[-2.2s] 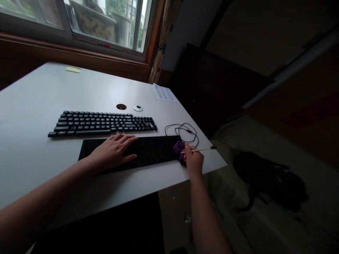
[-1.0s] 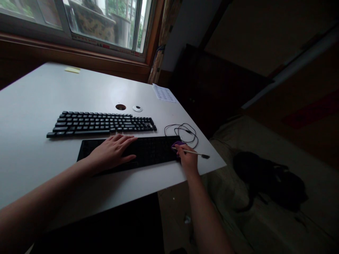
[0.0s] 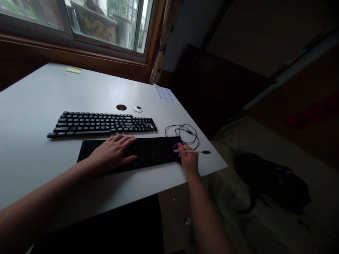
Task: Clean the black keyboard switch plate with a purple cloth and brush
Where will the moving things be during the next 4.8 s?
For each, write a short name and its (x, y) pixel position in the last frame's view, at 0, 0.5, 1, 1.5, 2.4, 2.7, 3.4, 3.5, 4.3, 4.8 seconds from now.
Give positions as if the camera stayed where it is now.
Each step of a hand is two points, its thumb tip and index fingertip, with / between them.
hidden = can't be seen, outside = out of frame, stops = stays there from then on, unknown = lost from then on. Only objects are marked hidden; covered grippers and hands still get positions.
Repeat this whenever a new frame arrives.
purple cloth: (177, 147) (178, 148) (181, 150) (178, 146) (183, 152) stops
thin brush with dark bristles: (193, 152) (194, 152) (201, 155) (193, 153) (201, 150) (202, 150) (196, 151) stops
right hand: (179, 145)/(178, 154) (180, 146)/(179, 155) (186, 144)/(183, 150) (180, 145)/(179, 151) (190, 143)/(185, 150) (190, 143)/(185, 149) (184, 145)/(181, 152) stops

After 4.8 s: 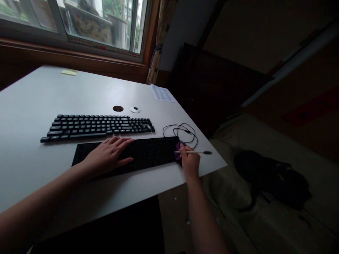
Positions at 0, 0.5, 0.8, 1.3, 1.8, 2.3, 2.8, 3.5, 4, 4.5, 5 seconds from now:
purple cloth: (179, 151) (180, 151) (176, 149) (174, 147) (176, 151) (176, 154) (176, 155) (172, 147) (179, 151) (186, 151) (187, 152)
thin brush with dark bristles: (194, 152) (195, 151) (191, 151) (188, 146) (192, 148) (190, 148) (192, 146) (185, 134) (197, 155) (208, 154) (211, 154)
right hand: (181, 145)/(179, 154) (183, 145)/(180, 155) (177, 144)/(176, 150) (175, 142)/(173, 146) (178, 141)/(178, 150) (177, 142)/(178, 151) (177, 142)/(178, 150) (174, 133)/(174, 142) (181, 148)/(182, 157) (193, 146)/(192, 152) (196, 147)/(195, 155)

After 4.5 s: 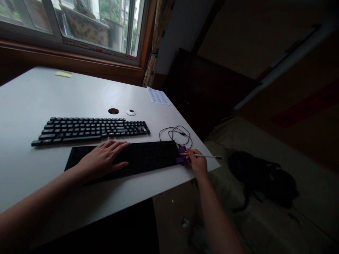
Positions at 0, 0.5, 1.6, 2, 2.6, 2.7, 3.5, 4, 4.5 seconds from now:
thin brush with dark bristles: (201, 156) (204, 156) (195, 151) (202, 155) (196, 164) (196, 164) (197, 160) (189, 149) (194, 157)
right hand: (187, 149)/(186, 154) (190, 150)/(189, 158) (182, 147)/(180, 154) (185, 148)/(183, 154) (182, 157)/(180, 161) (181, 157)/(179, 160) (182, 153)/(179, 159) (177, 144)/(174, 150) (180, 152)/(178, 159)

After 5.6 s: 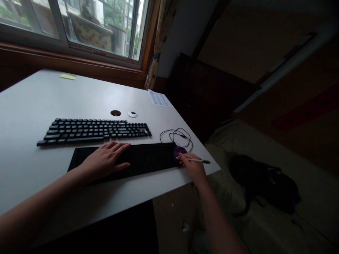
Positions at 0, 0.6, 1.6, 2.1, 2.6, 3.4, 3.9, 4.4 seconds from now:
thin brush with dark bristles: (194, 159) (190, 155) (202, 169) (201, 166) (189, 150) (201, 173) (190, 151) (201, 166)
right hand: (180, 153)/(178, 159) (178, 148)/(176, 153) (189, 160)/(185, 164) (188, 158)/(184, 162) (179, 144)/(177, 147) (187, 162)/(183, 164) (179, 146)/(176, 147) (190, 157)/(186, 159)

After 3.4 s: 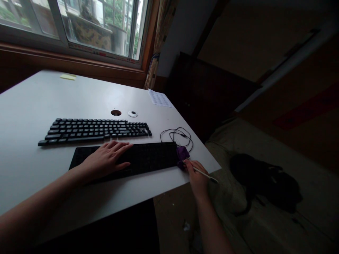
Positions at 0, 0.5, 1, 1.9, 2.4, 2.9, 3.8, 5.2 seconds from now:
purple cloth: (182, 155) (175, 151) (181, 154) (179, 151) (183, 155) (181, 157) (177, 158) (177, 155)
thin brush with dark bristles: (201, 172) (190, 150) (201, 165) (193, 151) (202, 167) (193, 151) (196, 148) (191, 148)
right hand: (187, 161)/(183, 163) (179, 145)/(176, 146) (190, 156)/(186, 158) (184, 144)/(180, 146) (189, 158)/(185, 159) (181, 148)/(180, 154) (183, 144)/(181, 155) (180, 143)/(177, 151)

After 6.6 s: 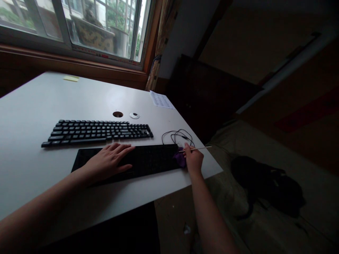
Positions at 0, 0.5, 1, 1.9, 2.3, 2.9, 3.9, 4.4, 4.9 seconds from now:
thin brush with dark bristles: (199, 148) (188, 146) (198, 147) (200, 150) (203, 153) (207, 162) (204, 170) (207, 169) (206, 165)
right hand: (187, 142)/(183, 150) (178, 141)/(175, 149) (188, 142)/(185, 151) (191, 143)/(187, 149) (193, 147)/(188, 154) (195, 154)/(190, 161) (193, 162)/(188, 166) (195, 160)/(189, 165) (195, 157)/(189, 162)

